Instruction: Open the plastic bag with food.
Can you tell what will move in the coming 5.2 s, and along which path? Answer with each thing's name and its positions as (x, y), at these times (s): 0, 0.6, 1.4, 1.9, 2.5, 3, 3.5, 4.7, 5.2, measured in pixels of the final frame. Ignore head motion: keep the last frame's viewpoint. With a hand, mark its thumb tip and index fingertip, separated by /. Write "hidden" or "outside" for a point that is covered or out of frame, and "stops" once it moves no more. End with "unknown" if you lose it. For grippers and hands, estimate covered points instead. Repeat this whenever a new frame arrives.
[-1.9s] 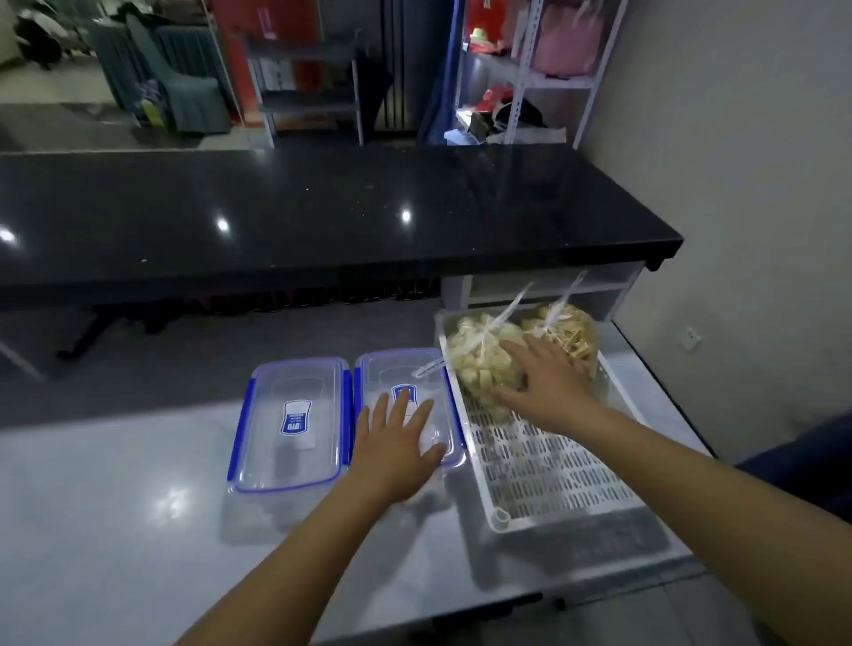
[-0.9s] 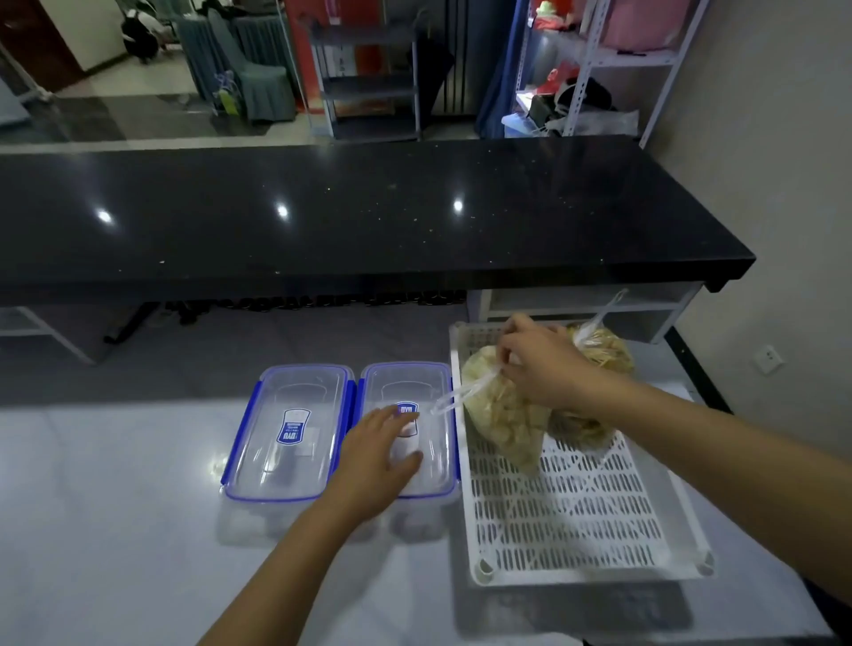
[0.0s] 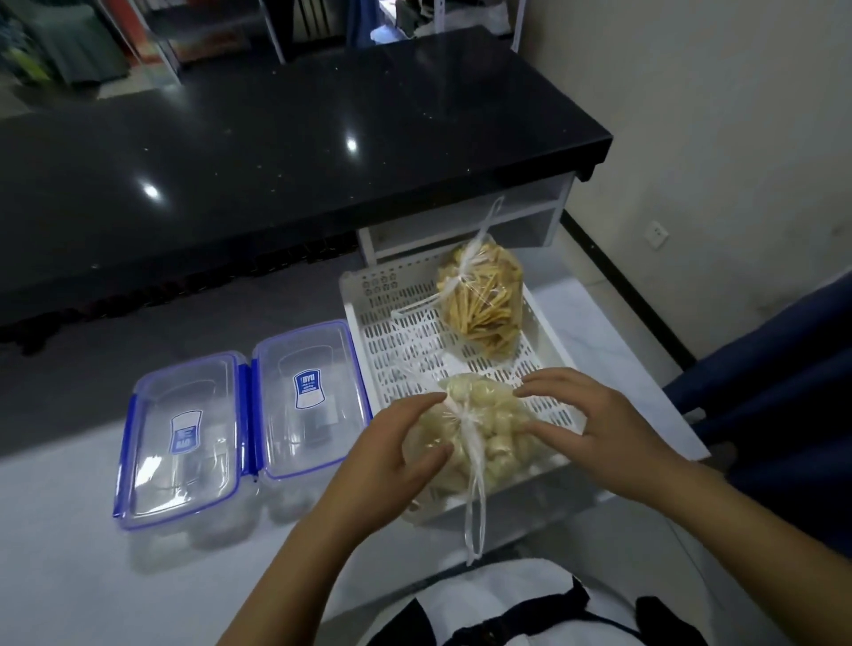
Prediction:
plastic bag of white food chunks: (474, 433) (469, 444) (493, 410) (492, 411) (502, 404) (514, 393) (511, 368) (512, 387) (528, 379)
left hand: (448, 446)/(448, 395) (460, 416)/(471, 395) (502, 390)/(498, 355) (461, 386)/(476, 371) (418, 369)/(430, 352) (384, 338)/(388, 315) (370, 293)/(363, 290) (436, 320)/(443, 303) (392, 293)/(414, 238)
right hand: (525, 426)/(512, 398) (501, 406)/(491, 408) (516, 394)/(504, 377) (538, 375)/(546, 368) (616, 315)/(609, 318) (629, 257)/(609, 249) (632, 237)/(614, 230) (640, 232)/(584, 223) (681, 161)/(582, 210)

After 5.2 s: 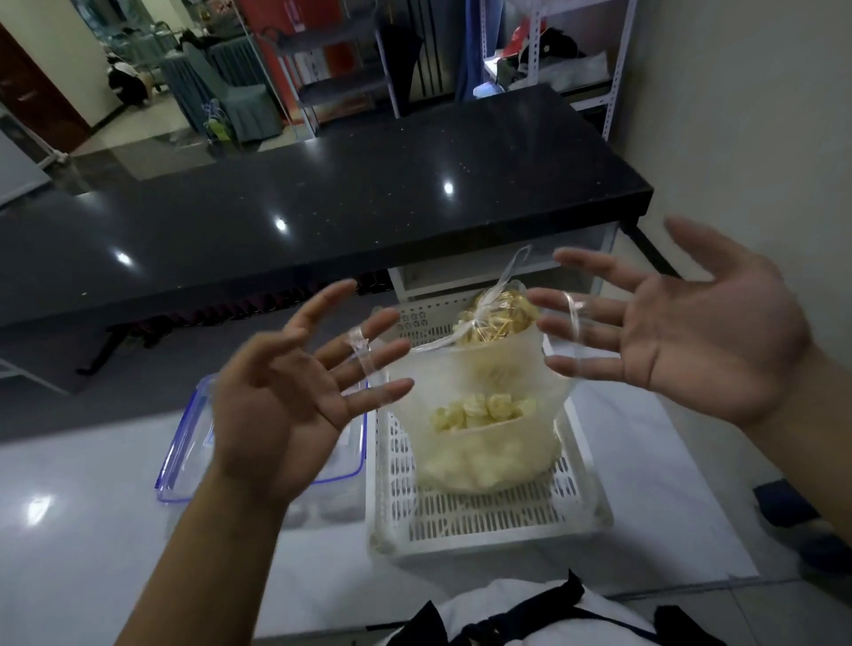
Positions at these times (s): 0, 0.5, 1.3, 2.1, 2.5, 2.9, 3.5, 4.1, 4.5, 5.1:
plastic bag of white food chunks: (485, 433) (499, 470) (494, 465) stops
plastic bag of yellow snack sticks: (498, 320) (498, 320) (498, 320) (469, 341) (457, 353) (466, 361) (468, 353) (468, 353) (469, 362) (471, 355)
left hand: (315, 332)/(363, 285) (299, 391)/(371, 354) (435, 336)/(440, 318) (440, 351)/(444, 346) (417, 357)/(430, 348) (446, 336)/(464, 330) (403, 348)/(403, 340) (452, 357)/(457, 337) (426, 351)/(427, 334) (393, 339)/(395, 327)
right hand: (646, 224)/(546, 268) (682, 299)/(560, 338) (532, 323)/(528, 300) (487, 323)/(486, 321) (469, 341)/(466, 328) (471, 347)/(466, 346) (523, 322)/(522, 323) (475, 349)/(481, 348) (497, 352)/(513, 345) (578, 268)/(569, 258)

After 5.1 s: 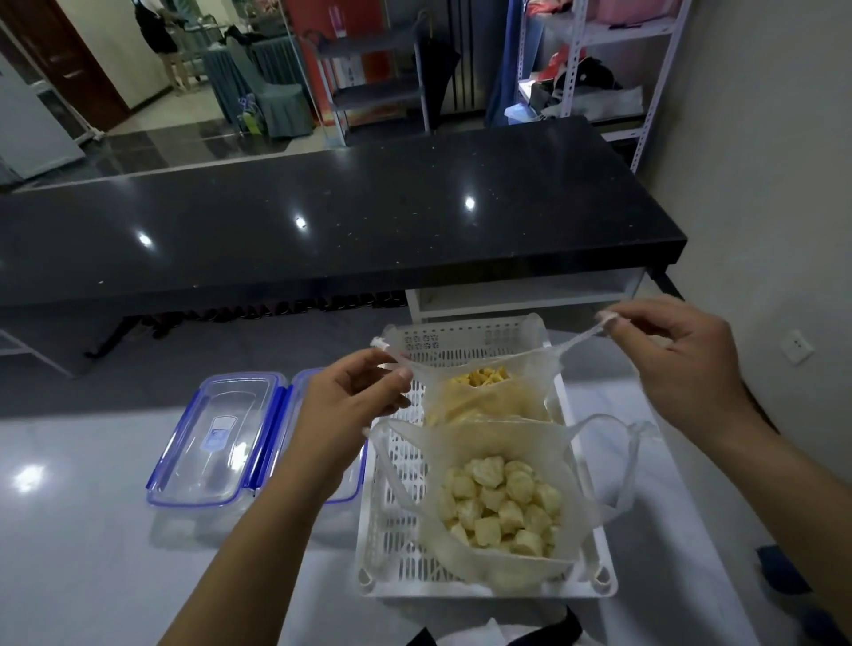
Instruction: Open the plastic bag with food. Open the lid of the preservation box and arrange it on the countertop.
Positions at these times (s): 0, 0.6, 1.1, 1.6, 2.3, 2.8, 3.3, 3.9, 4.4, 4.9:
plastic bag of yellow snack sticks: (485, 394) (487, 391) (488, 388) (487, 397) (489, 392) (488, 385) (472, 413) stops
left hand: (406, 371)/(409, 358) (394, 332)/(407, 319) (360, 324)/(370, 301) (384, 372)/(403, 415) (375, 272)/(429, 290) (363, 275)/(414, 294) (373, 452)/(340, 390) outside/(191, 579) outside/(89, 629) (115, 556)/(116, 482)
right hand: (606, 319)/(597, 308) (610, 291)/(565, 279) (615, 300)/(574, 305) (618, 271)/(577, 312) (600, 233)/(541, 273) (617, 255)/(574, 290) (425, 469)/(431, 364) outside/(245, 602) outside/(214, 626) (177, 546)/(218, 468)

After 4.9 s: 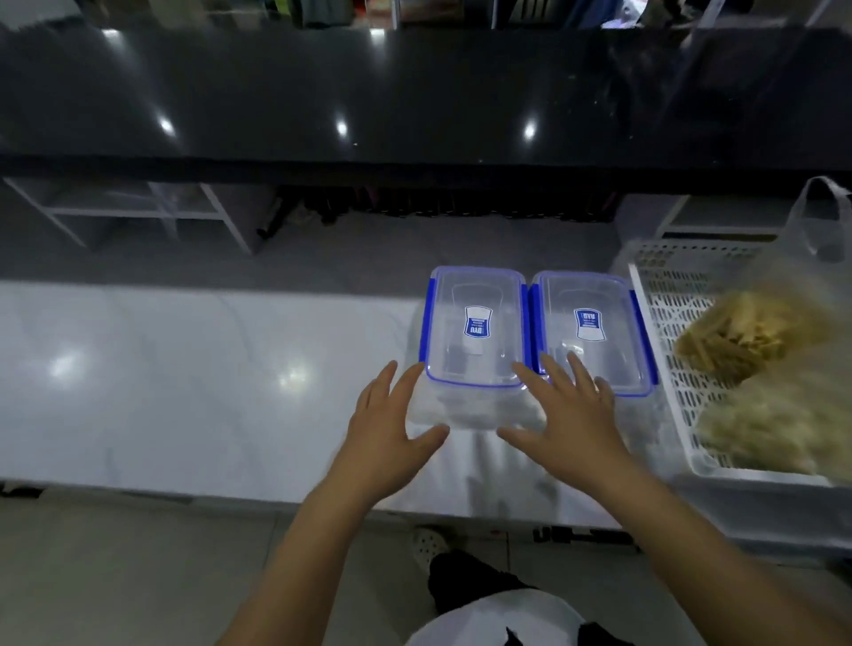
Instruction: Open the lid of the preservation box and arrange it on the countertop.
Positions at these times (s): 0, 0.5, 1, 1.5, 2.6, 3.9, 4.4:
clear lid with blue rim: (477, 324) (473, 320) (404, 373) (398, 380) (397, 374) (271, 333) (133, 356)
clear box with blue latches: (475, 341) (473, 333) (404, 384) (397, 391) (407, 379) stops
left hand: (448, 421)/(421, 355) (437, 341)/(421, 304) (361, 394)/(352, 349) (344, 391)/(348, 360) (345, 406)/(338, 340) (268, 424)/(225, 336) (116, 430)/(98, 354)
right hand: (496, 419)/(513, 354) (469, 371)/(491, 322) (398, 440)/(421, 372) (445, 397)/(455, 371) (432, 417)/(459, 363) (297, 407)/(293, 318) (125, 420)/(153, 347)

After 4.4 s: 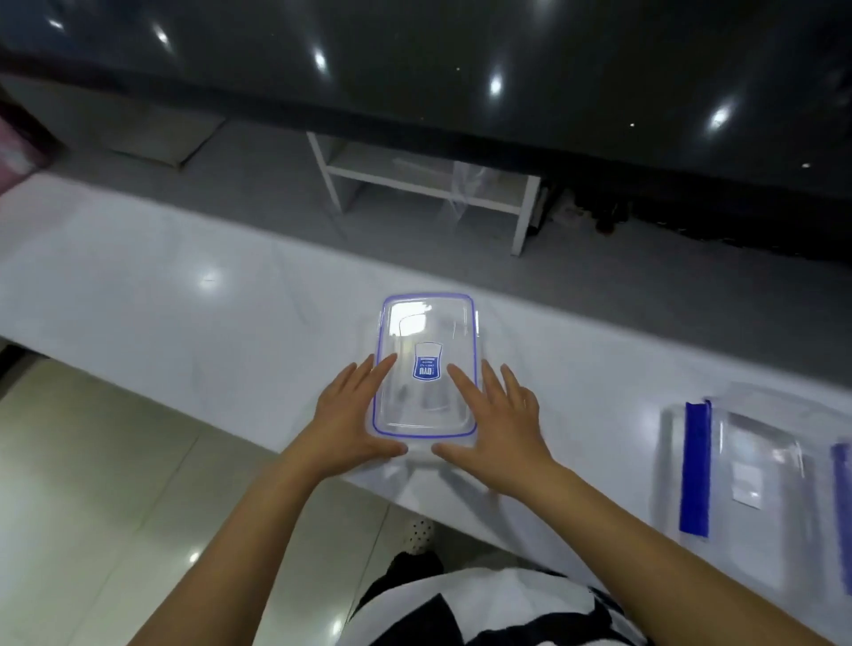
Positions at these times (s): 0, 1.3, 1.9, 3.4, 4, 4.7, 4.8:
clear lid with blue rim: (426, 364) (409, 367) stops
clear box with blue latches: (765, 486) (764, 505) (650, 438) (621, 422) stops
left hand: (411, 446)/(389, 352) (720, 600)/(727, 469) (662, 522)/(646, 410) outside/(850, 545) (834, 568)/(821, 522) outside outside
right hand: (428, 442)/(454, 360) (782, 620)/outside (699, 529)/(728, 442) outside outside outside outside

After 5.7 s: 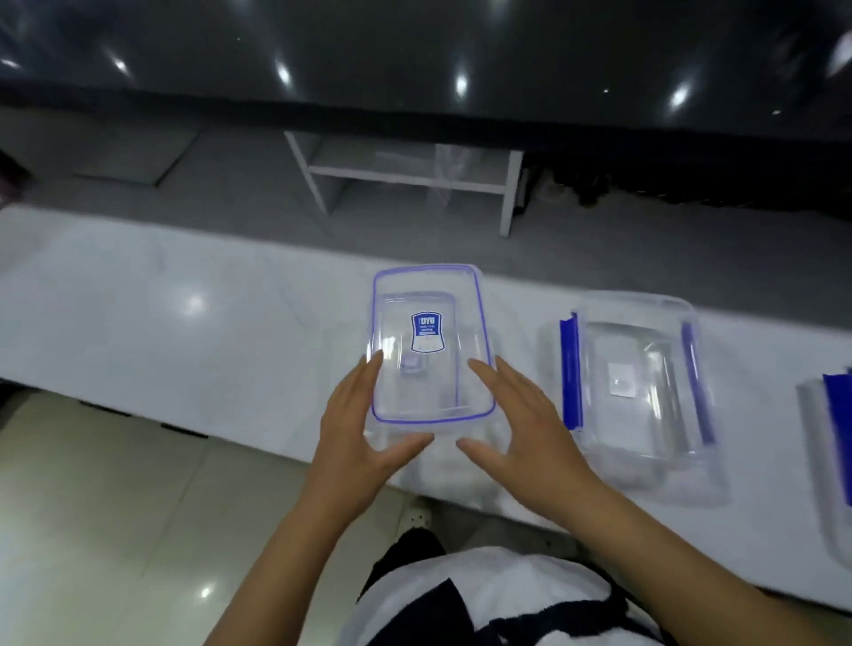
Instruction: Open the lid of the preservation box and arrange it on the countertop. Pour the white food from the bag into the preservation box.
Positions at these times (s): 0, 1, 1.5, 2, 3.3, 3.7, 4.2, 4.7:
left hand: (435, 433)/(387, 348) (380, 412)/(371, 342) (634, 518)/(639, 411) outside unknown
right hand: (458, 436)/(475, 356) (416, 422)/(442, 367) (702, 577)/(783, 530) outside unknown

